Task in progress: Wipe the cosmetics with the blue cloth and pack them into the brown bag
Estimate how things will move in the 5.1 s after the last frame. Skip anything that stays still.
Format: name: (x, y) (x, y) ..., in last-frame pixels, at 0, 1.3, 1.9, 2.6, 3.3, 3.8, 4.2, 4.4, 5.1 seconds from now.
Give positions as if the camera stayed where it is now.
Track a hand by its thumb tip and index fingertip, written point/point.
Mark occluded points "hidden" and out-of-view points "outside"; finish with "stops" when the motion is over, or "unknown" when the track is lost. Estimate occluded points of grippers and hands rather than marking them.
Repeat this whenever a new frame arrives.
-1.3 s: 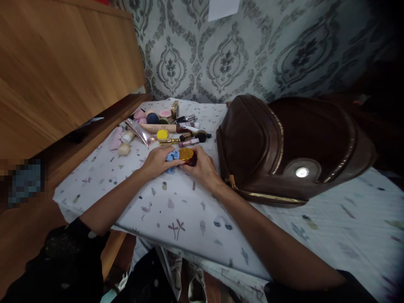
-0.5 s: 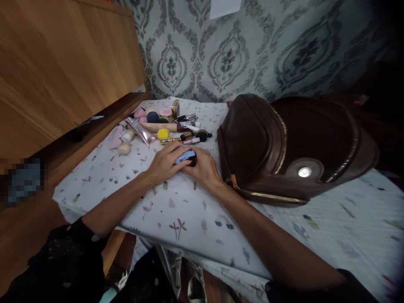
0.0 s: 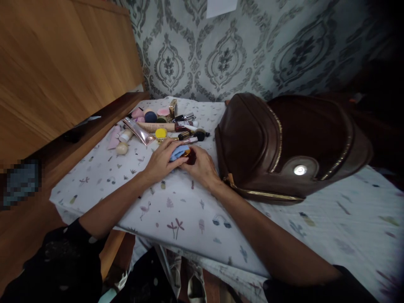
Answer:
blue cloth: (179, 152) (172, 153) (173, 152) (179, 152) (172, 159) (169, 166) (169, 168) (168, 169) (219, 175)
red jar with gold lid: (189, 157) (185, 151) (180, 155) (188, 151) (182, 145) (180, 147) (182, 148) (188, 143) (335, 53)
left hand: (187, 157)/(186, 144) (182, 155)/(182, 142) (184, 162)/(180, 145) (182, 155)/(186, 144) (173, 141)/(180, 146) (174, 138)/(183, 148) (173, 138)/(180, 150) (174, 140)/(173, 154) (245, 150)/(247, 146)
right hand: (179, 161)/(182, 151) (185, 148)/(184, 146) (181, 149)/(182, 149) (185, 148)/(193, 147) (185, 147)/(191, 142) (179, 152)/(189, 141) (179, 154)/(188, 140) (182, 153)/(188, 137) (276, 95)/(302, 53)

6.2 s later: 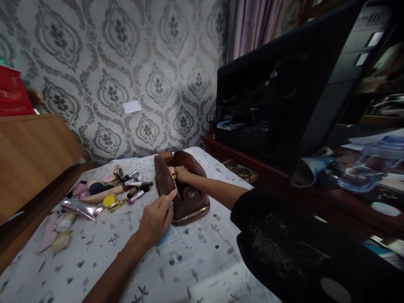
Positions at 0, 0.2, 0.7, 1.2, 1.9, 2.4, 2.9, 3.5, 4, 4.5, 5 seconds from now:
blue cloth: (164, 237) (166, 236) (164, 236) (160, 222) (128, 210) (123, 198) (127, 193) (122, 200) (121, 201) (120, 202) (126, 212)
black bottle with silver cap: (129, 177) (129, 177) (129, 177) (129, 177) (129, 177) (129, 177) (129, 177) (132, 181) (131, 183) (129, 185) (131, 192)
left hand: (170, 205)/(177, 191) (171, 205)/(178, 190) (171, 206)/(177, 190) (164, 211)/(166, 195) (125, 190)/(126, 188) (123, 179)/(124, 178) (131, 178)/(126, 180) (128, 186)/(126, 182) unknown
right hand: (170, 178)/(173, 174) (170, 179)/(172, 175) (169, 179)/(172, 175) (181, 147)/(174, 144) (139, 212)/(133, 209) (142, 216)/(136, 214) (142, 217)/(136, 216) stops

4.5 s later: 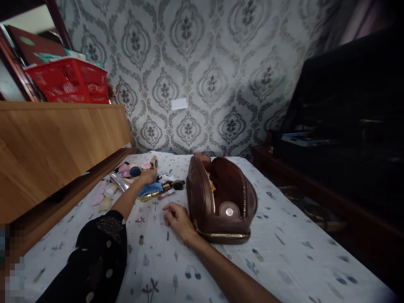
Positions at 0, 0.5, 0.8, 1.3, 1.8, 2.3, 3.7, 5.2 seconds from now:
blue cloth: (150, 189) (154, 201) (159, 209) (144, 214) (131, 215) (150, 214) (143, 216) (152, 217)
black bottle with silver cap: (161, 177) (162, 185) (162, 203) (154, 206) (153, 200) (158, 201) (155, 207) (164, 210)
left hand: (159, 179)/(157, 174) (151, 188)/(159, 179) (152, 210)/(160, 203) (148, 196)/(148, 197) (127, 197)/(128, 195) (155, 193)/(156, 193) (150, 193)/(148, 197) (158, 198)/(156, 201)

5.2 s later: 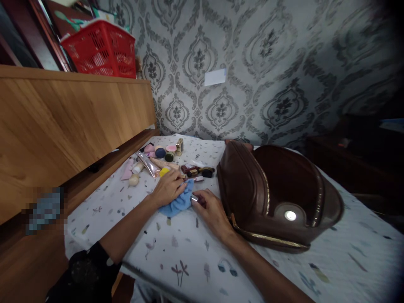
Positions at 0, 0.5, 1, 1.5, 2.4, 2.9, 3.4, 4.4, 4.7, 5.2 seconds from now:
blue cloth: (180, 201) (179, 204) (175, 201) (174, 199) (177, 201) (178, 196) (164, 181) (135, 170) (135, 169) (130, 168)
black bottle with silver cap: (193, 197) (194, 198) (190, 196) (190, 196) (192, 198) (192, 199) (180, 193) stops
left hand: (187, 183)/(183, 186) (192, 198)/(192, 190) (183, 185)/(182, 186) (182, 181)/(179, 186) (183, 181)/(181, 185) (178, 175)/(175, 182) (157, 164)/(158, 166) (136, 157)/(137, 158) (138, 156)/(141, 155) (136, 154)/(140, 152)

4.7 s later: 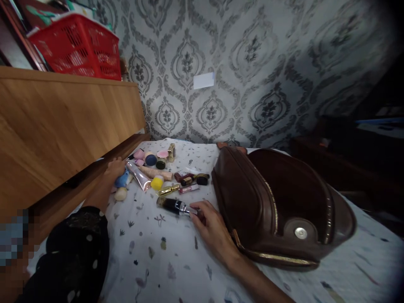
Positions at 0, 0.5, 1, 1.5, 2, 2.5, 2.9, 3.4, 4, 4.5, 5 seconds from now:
blue cloth: (122, 179) (116, 180) (115, 184) (141, 211) (144, 222) (143, 223) (143, 219) (158, 195) (165, 183) (126, 243) (146, 236)
black bottle with silver cap: (175, 206) (175, 206) (176, 207) (176, 204) (183, 209) (173, 201) stops
beige foundation bottle with black cap: hidden hidden (127, 159) (168, 182) (172, 200) (174, 215) stops
dark red bottle with white cap: (179, 177) (179, 177) (179, 177) (179, 177) (179, 177) (179, 177) (179, 177) (179, 177) (184, 172) (173, 211) (172, 230)
shiny rose-gold tube: (139, 176) (139, 176) (139, 170) (160, 193) (162, 187) (156, 191) (155, 177) hidden hidden (163, 195) (163, 195)
left hand: (125, 165)/(128, 163) (122, 163)/(128, 160) (118, 163)/(116, 158) (158, 191)/(155, 183) (163, 207)/(161, 195) (153, 216)/(154, 205) (149, 196)/(153, 179) (178, 178)/(178, 172) (183, 175)/(177, 171) (162, 229)/(170, 207) (158, 241)/(156, 212)
right hand: (193, 214)/(188, 211) (192, 214)/(189, 211) (193, 214)/(188, 211) (194, 212)/(189, 206) (194, 213)/(189, 205) (198, 211)/(193, 208) (189, 218)/(188, 213) (188, 223)/(185, 212) (188, 222)/(186, 213) (201, 203)/(191, 209) (194, 210)/(195, 218)

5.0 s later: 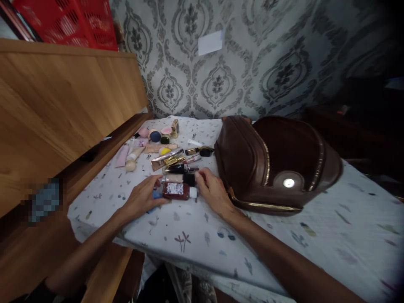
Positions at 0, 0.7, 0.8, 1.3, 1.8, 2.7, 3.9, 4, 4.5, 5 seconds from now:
blue cloth: (155, 195) (155, 197) (155, 196) (154, 196) (146, 192) (189, 178) (184, 162) (183, 164) (180, 162) (185, 172)
dark red bottle with white cap: (177, 191) (173, 190) (173, 190) (172, 190) (174, 191) (197, 184) (196, 173) (190, 174) (186, 176) (189, 181)
left hand: (166, 198)/(163, 178) (167, 199)/(164, 178) (167, 199)/(163, 177) (165, 198)/(163, 176) (150, 194)/(151, 191) (192, 180)/(190, 174) (189, 166)/(184, 160) (189, 167)/(184, 163) (185, 164)/(182, 166) (186, 166)/(187, 171)
right hand: (196, 173)/(197, 180) (199, 170)/(197, 178) (202, 168)/(199, 176) (186, 182)/(190, 188) (184, 199)/(180, 186) (193, 185)/(190, 182) (194, 184)/(190, 171) (194, 183)/(191, 170) (190, 185)/(188, 176) (189, 186)/(188, 177)

